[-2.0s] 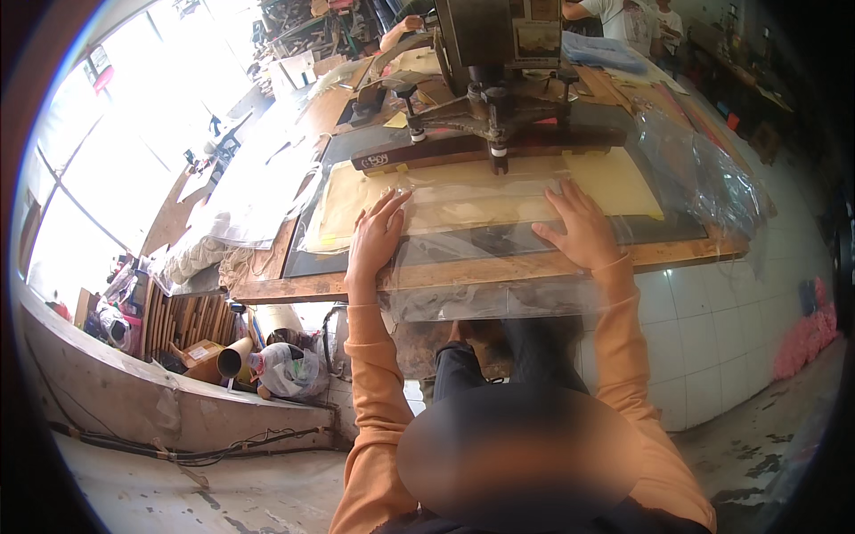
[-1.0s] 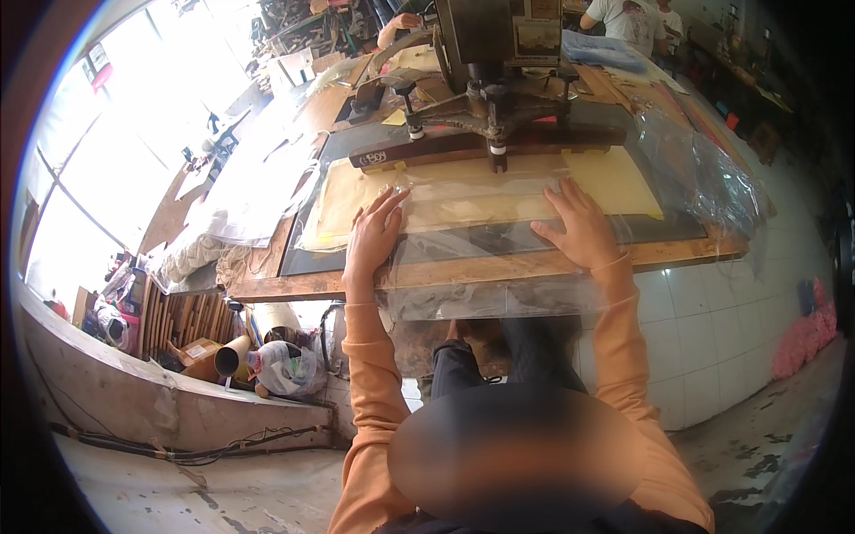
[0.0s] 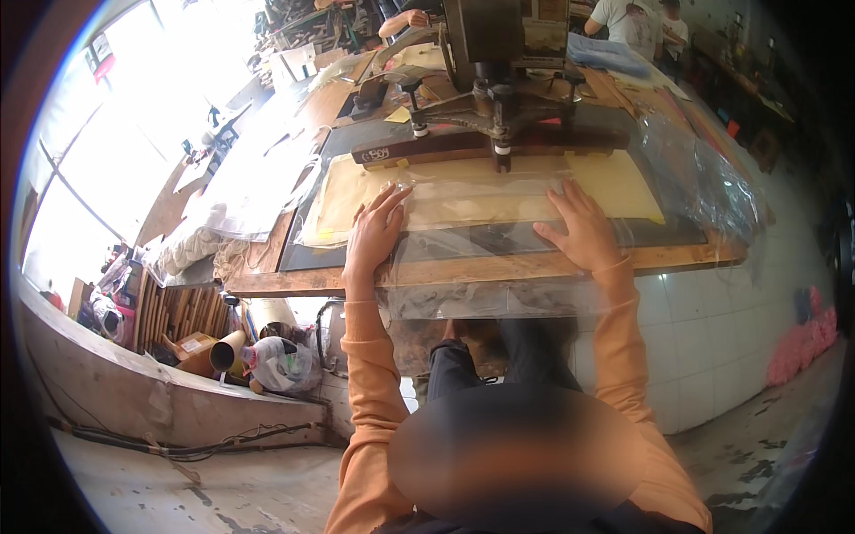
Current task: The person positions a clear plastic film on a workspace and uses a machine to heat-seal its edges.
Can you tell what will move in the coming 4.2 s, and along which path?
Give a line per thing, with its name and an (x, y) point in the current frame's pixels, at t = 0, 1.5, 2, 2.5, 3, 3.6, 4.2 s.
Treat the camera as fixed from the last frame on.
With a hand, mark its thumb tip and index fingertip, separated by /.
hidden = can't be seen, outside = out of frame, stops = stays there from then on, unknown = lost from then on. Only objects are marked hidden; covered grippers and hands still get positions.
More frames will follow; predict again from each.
left hand: (400, 207)/(407, 188) (404, 208)/(407, 187) (413, 219)/(407, 191) unknown
right hand: (536, 227)/(553, 189) (537, 226)/(553, 189) (541, 232)/(554, 192) (545, 244)/(557, 197) (549, 250)/(559, 196) (551, 248)/(560, 193) (556, 245)/(562, 191)

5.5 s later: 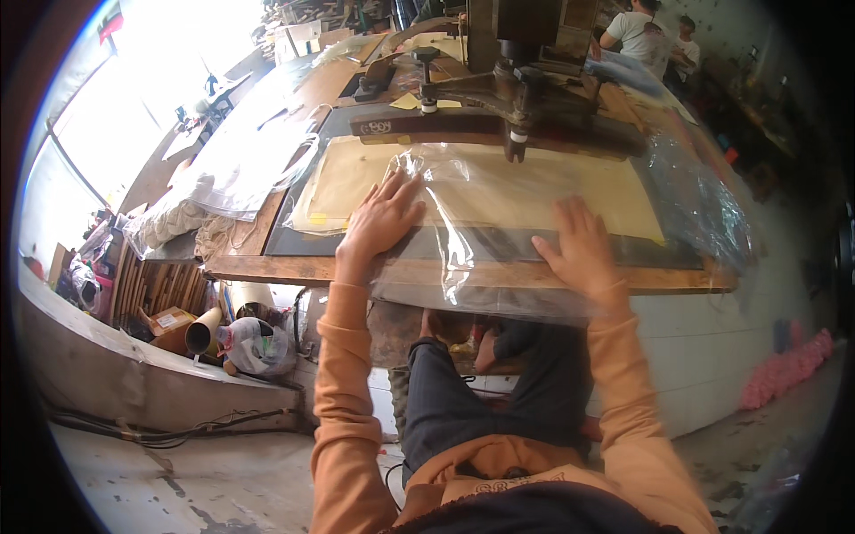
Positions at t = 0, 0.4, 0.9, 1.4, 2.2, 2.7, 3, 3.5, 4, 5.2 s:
clear plastic film bag: (484, 234) (472, 231) (498, 245) (509, 314) (519, 261) (517, 251) (512, 246) (503, 236) (511, 232) (494, 242)
left hand: (421, 205)/(417, 176) (410, 199)/(410, 171) (425, 223)/(413, 189) (429, 316)/(425, 272) (450, 239)/(444, 221) (455, 234)/(448, 215) (452, 224)/(444, 208) (422, 207)/(409, 196) (410, 203)/(400, 194) (418, 185)/(422, 165)
right hand: (537, 241)/(559, 200) (518, 246)/(550, 204) (546, 239)/(563, 194) (575, 327)/(591, 262) (569, 225)/(576, 211) (586, 211)/(594, 204) (593, 203)/(601, 201) (593, 197)/(597, 198) (595, 180)/(591, 197) (592, 199)/(592, 205)

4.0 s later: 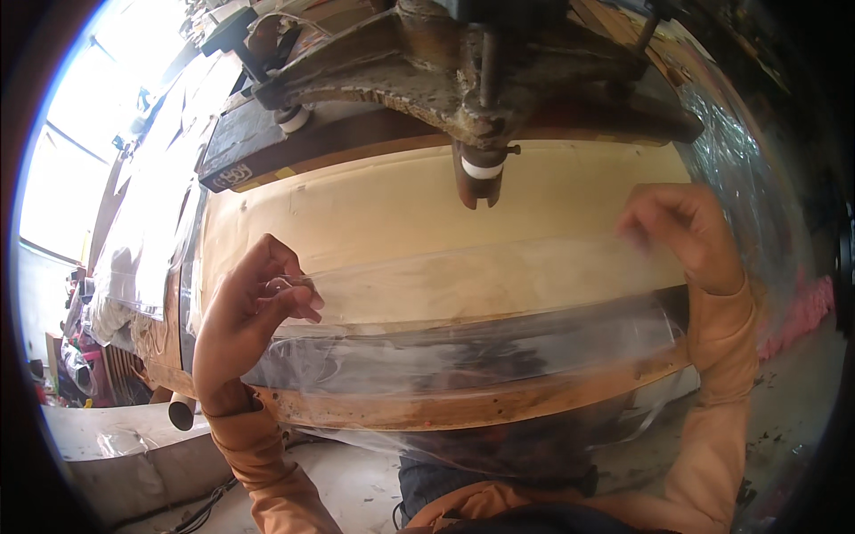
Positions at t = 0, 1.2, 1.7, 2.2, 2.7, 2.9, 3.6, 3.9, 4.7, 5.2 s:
clear plastic film bag: (478, 344) (449, 366) (461, 358) (460, 353) (450, 340) (449, 339) (447, 375) (439, 408) (443, 340) (444, 340)
left hand: (309, 291)/(292, 277) (293, 297)/(306, 227) (286, 285)/(305, 277) (276, 255)/(290, 234) (260, 238)/(267, 219) (262, 240)/(268, 223) (265, 201)/(272, 182) (215, 292)/(227, 245) (313, 412)/(335, 390) (315, 405)/(296, 369)
right hand: (636, 209)/(623, 232) (628, 245)/(625, 252) (646, 206)/(643, 229) (641, 222)/(630, 221) (650, 225)/(644, 214) (659, 202)/(645, 210) (581, 444)/(583, 459) (608, 421)/(623, 408) (679, 313)/(663, 328) (683, 316)/(664, 326)

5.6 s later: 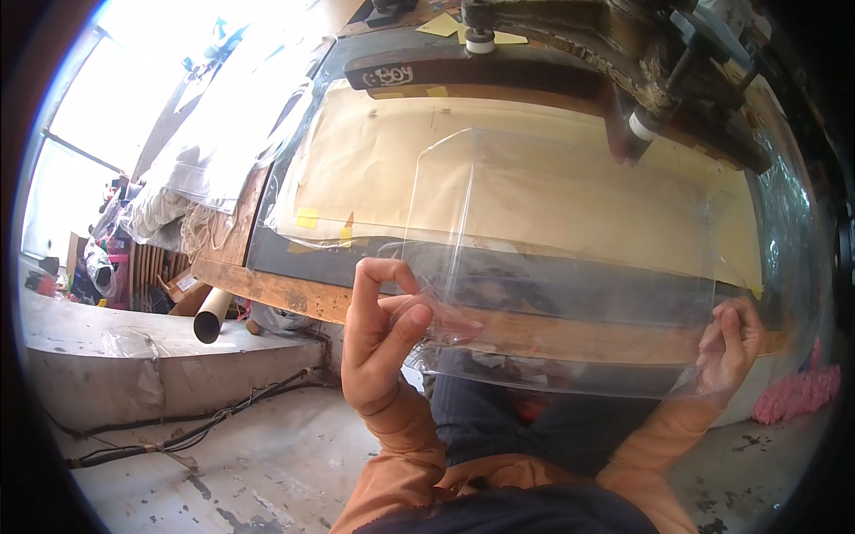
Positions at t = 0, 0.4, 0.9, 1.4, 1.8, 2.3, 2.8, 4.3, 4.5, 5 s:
clear plastic film bag: (561, 271) (561, 270) (560, 270) (561, 272) (558, 268) (579, 274) (552, 395) (554, 276) stops
left hand: (418, 311)/(399, 284) (425, 314)/(414, 287) (419, 323)/(422, 320) (465, 377)/(461, 341) (455, 350)/(442, 333) (432, 333)/(424, 319) (385, 496)/(395, 458) (453, 175)/(472, 150) (444, 182)/(468, 151) (440, 180)/(451, 155)
right hand: (734, 304)/(716, 315) (732, 301)/(716, 311) (731, 299)/(716, 308) (730, 281)/(721, 277) (725, 287)/(713, 278) (745, 307)/(711, 296) (646, 509)/(645, 467) (660, 234)/(657, 185) (666, 233)/(660, 186) (669, 233)/(661, 186)

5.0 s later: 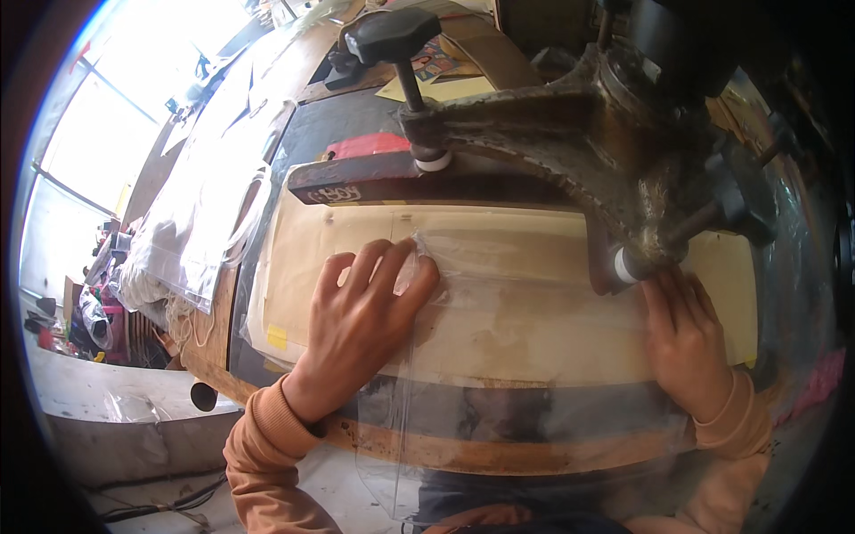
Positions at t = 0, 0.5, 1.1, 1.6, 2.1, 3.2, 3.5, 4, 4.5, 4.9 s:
clear plastic film bag: (524, 384) (524, 383) (537, 382) (541, 381) (538, 381) (537, 378) (528, 373) stops
left hand: (407, 290)/(416, 264) (415, 291)/(424, 262) (401, 269)/(410, 251) (393, 264)/(403, 249) (390, 259)/(402, 245) (396, 258)/(407, 244) (401, 253)/(415, 234) (399, 259)/(412, 239) stops

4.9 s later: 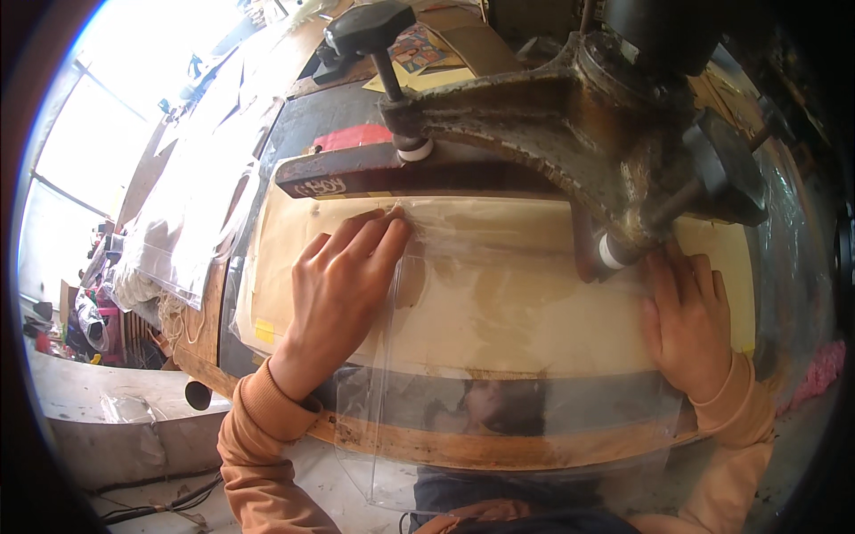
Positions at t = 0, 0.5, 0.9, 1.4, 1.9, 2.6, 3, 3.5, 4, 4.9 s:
clear plastic film bag: (518, 364) (519, 363) (518, 366) (535, 369) (533, 370) (531, 369) (531, 370) (530, 372) (522, 367) (520, 365)
left hand: (385, 251)/(399, 225) (384, 248)/(397, 227) (382, 249)/(395, 226) (358, 242)/(397, 213) (368, 244)/(391, 216) (366, 248)/(391, 220) (367, 247)/(392, 219) (371, 248)/(390, 225) (380, 249)/(395, 226) (383, 249)/(394, 229)

